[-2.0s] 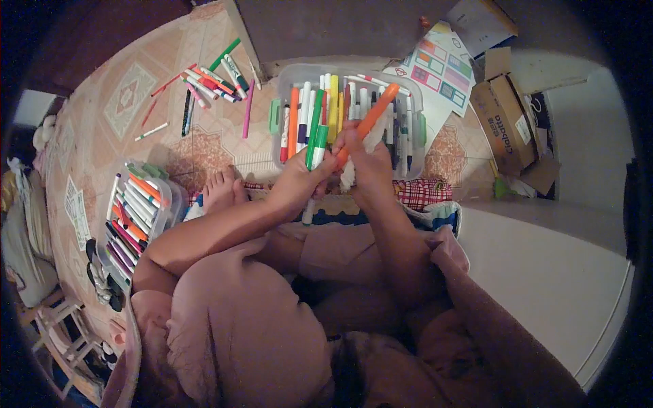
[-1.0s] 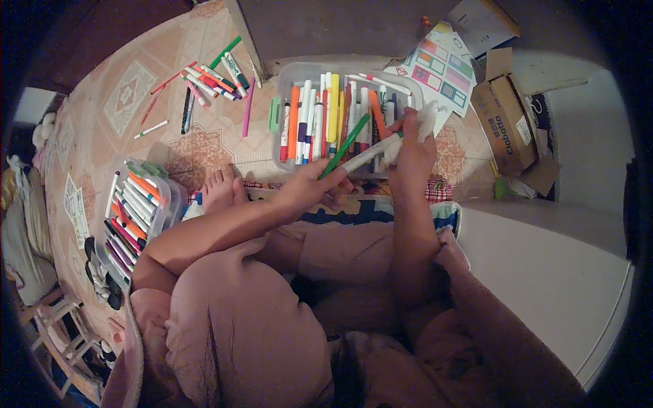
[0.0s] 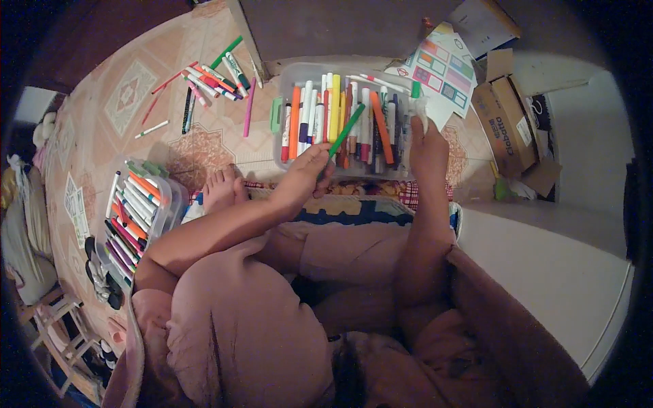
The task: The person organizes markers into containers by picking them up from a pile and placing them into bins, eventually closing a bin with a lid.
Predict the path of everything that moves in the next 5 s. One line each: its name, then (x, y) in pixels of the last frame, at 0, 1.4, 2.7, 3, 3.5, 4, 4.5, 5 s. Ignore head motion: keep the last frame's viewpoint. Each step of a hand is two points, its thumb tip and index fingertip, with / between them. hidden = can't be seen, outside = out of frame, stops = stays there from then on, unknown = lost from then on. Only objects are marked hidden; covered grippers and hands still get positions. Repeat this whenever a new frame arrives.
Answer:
white tissue: (418, 120) (429, 125) (441, 118) (411, 114) (422, 125) (401, 133) (397, 139) (395, 141)
green marker: (347, 130) (294, 108) (109, 277) stops
clear plastic bin of markers: (347, 120) (347, 120) (346, 116) (304, 120) (157, 182) (132, 221) (136, 228) (130, 229)
left hand: (326, 151)/(337, 151) (290, 145)/(285, 120) (273, 138)/(269, 119) (226, 141)/(215, 131) (116, 258)/(115, 250) (115, 286)/(114, 283) (118, 289)/(116, 284) (101, 282)/(84, 285)
right hand: (415, 119)/(420, 121) (425, 111)/(421, 106) (425, 125)/(434, 123) (390, 122)/(399, 115) (413, 109)/(408, 110) (409, 108)/(405, 112) (404, 108)/(399, 112) (400, 109)/(397, 111)

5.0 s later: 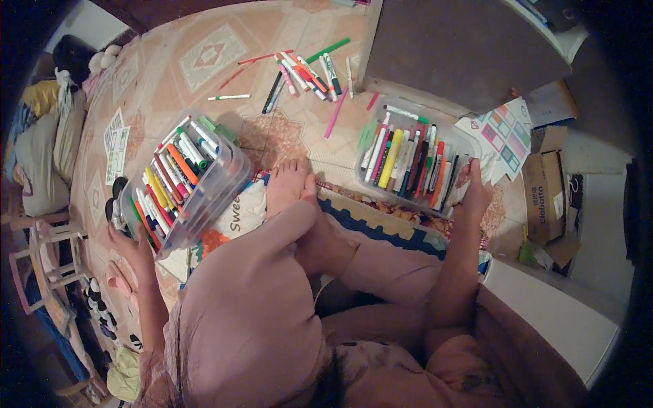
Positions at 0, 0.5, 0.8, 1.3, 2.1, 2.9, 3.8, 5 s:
white tissue: (462, 186) (466, 184) (460, 182) (455, 196) (427, 189) (463, 174) (468, 172) (415, 182)
thin pink marker: (336, 112) (339, 102) (339, 112) (439, 201) (445, 151) (432, 172) stops
bunch of assorted markers: (297, 75) (297, 75) (297, 75) (297, 75) (297, 75) (297, 75) (292, 80) (346, 151)
left hand: (135, 224)/(115, 220) (333, 120)/(327, 118) (327, 128)/(321, 127) (419, 217)/(411, 213) (412, 205)/(403, 219) (303, 93)/(295, 73) (304, 94)/(299, 82) (362, 167)/(365, 153)
right hand: (475, 160)/(471, 161) (484, 165)/(473, 161) (480, 166)/(467, 160) (479, 174)/(464, 169) (433, 164)/(420, 169) (453, 176)/(462, 178) (462, 168)/(463, 168) (418, 160)/(405, 158)

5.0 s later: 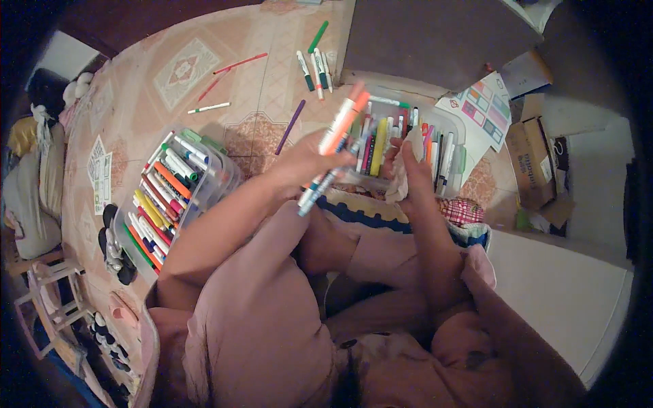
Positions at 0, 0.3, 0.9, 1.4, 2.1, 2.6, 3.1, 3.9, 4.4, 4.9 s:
white tissue: (404, 165) (394, 175) (398, 183) (419, 183) (429, 156) (387, 168) (409, 174) (459, 145) (379, 172) (383, 178)
bunch of assorted markers: (334, 143) (359, 160) (362, 171) (366, 165) (354, 156) (367, 154) (370, 168) (366, 156) (362, 155) (367, 158)
light blue pen: hidden (384, 169) (408, 173) (438, 143) (412, 140) stops
black patterned pen: hidden hidden hidden hidden hidden (384, 179) (406, 175) (437, 137) (446, 138) (446, 138)
thin white marker: hidden hidden hidden (339, 220) (341, 218) (342, 217) (334, 227) (355, 211) (362, 188) (395, 156)
thin orange pen: hidden hidden hidden (354, 166) (341, 162) (350, 159) (360, 171) (344, 164) (341, 160) (343, 167)
left hand: (351, 158)/(351, 144) (371, 187)/(372, 168) (367, 202)/(365, 185) (369, 187)/(368, 175) (363, 188)/(364, 166) (368, 183)/(367, 160) (370, 197)/(370, 177) (364, 187)/(365, 160) (367, 185)/(364, 160) (367, 190)/(365, 171)
right hand: (404, 143)/(391, 143) (400, 154)/(391, 156) (417, 157)/(405, 162) (427, 154)/(417, 152) (428, 143)/(421, 138) (376, 166)/(376, 163) (421, 147)/(411, 146) (453, 139)/(455, 133) (379, 158)/(374, 158) (385, 160)/(375, 167)

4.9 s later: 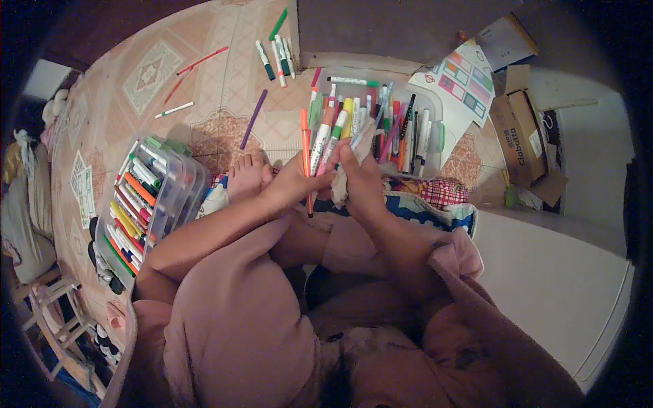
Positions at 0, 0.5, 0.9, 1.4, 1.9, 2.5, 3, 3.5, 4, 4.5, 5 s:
white tissue: (349, 163) (397, 144) (350, 155) (389, 150) (406, 146) (363, 154) (359, 155) (422, 121) (385, 156) (366, 149) (411, 144)
thin white marker: (359, 139) (393, 114) (374, 83) stops
pink and white markers with green cap: (333, 139) (334, 137) (342, 141) (395, 144) (402, 132) (404, 121) stops
white marker with brown cap: (320, 135) (325, 136) (335, 141) (332, 142) (337, 139) (352, 152) (367, 133) (414, 135) hidden hidden hidden
thin orange pen: (306, 155) (309, 154) (310, 154) (314, 147) (312, 142) (335, 146) (334, 149) (336, 145) (361, 169) (371, 109) (414, 122)
left hand: (333, 177)/(331, 158) (328, 162)/(330, 161) (336, 165)/(339, 161) (327, 163)/(324, 172) (322, 158)/(332, 164) (339, 174)/(347, 165) (337, 175)/(336, 184) (328, 168)/(336, 163) (342, 186)/(343, 190) (339, 175)/(340, 187) (350, 147)/(355, 138)
right hand: (348, 144)/(339, 153) (417, 118)/(406, 116) (347, 137)/(339, 144) (404, 122)/(393, 122) (424, 112)/(404, 116) (384, 120)/(369, 116) (363, 136)/(350, 134) (420, 126)/(429, 117) (400, 126)/(393, 117) (366, 135)/(358, 133) (414, 137)/(422, 125)

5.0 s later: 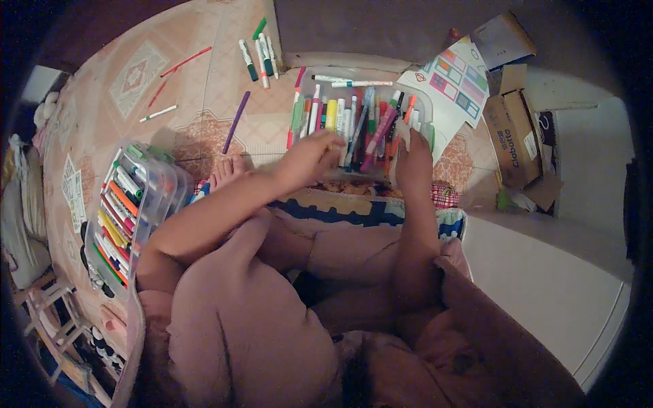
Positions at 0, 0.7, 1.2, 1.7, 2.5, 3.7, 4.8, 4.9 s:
white tissue: (400, 148) (427, 131) (435, 128) (443, 125) (447, 126) (462, 130) (425, 158) (407, 159)
thin white marker: (363, 84) (372, 96) (340, 106) (373, 103) (391, 93) hidden hidden hidden
thin orange pen: (403, 124) (426, 120) stops
purple marker: (236, 122) (236, 122) (236, 122) (236, 122) (236, 122) (236, 122) (392, 182) (411, 139)
left hand: (335, 151)/(339, 141) (346, 101)/(356, 92) (341, 131)/(333, 127) (351, 112)/(353, 100) (374, 99)/(373, 88) (294, 107)/(292, 93) (380, 196)/(371, 199) (382, 185)/(374, 194)
right hand: (403, 140)/(412, 128) (426, 134)/(429, 123) (432, 131)/(432, 120) (435, 131)/(435, 119) (439, 128)/(438, 118) (453, 128)/(450, 120) (451, 126)/(437, 114) (429, 122)/(413, 112)

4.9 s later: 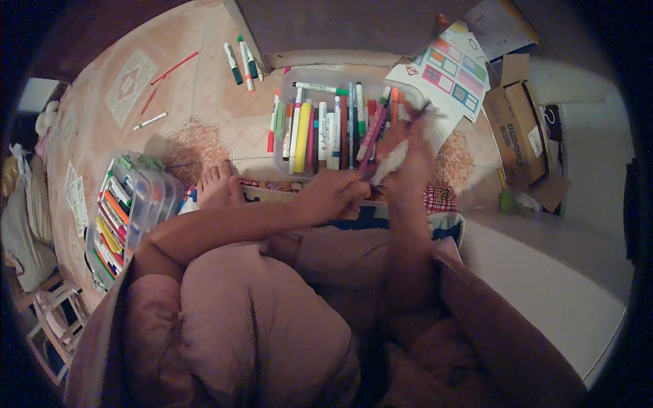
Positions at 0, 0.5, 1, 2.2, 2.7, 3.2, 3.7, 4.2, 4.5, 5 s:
white tissue: (393, 160) (421, 134) (446, 132) (411, 139) (407, 159) (367, 143) (390, 133) (366, 140) (328, 150) (365, 130)
purple marker: (400, 138) (428, 109) hidden hidden hidden hidden hidden hidden hidden hidden
white marker with orange and red ends: (273, 121) (273, 121) hidden (254, 92) (382, 176) (360, 129) (387, 121) (354, 135) (291, 149) (267, 149)
left hand: (366, 188)/(358, 197) (317, 114)/(314, 114) (270, 132)/(269, 117) (266, 115)/(260, 97) (372, 204)/(361, 198) (358, 173)/(355, 192) (300, 138)/(317, 106) (301, 118)/(311, 95) (273, 95)/(284, 75) (259, 127)/(249, 117)
right hand: (416, 119)/(400, 109) (417, 131)/(416, 130) (447, 121)/(441, 112) (437, 122)/(420, 111) (435, 127)/(409, 130) (357, 128)/(351, 130) (389, 123)/(384, 126) (354, 140)/(365, 131) (319, 152)/(329, 142) (351, 133)/(355, 134)

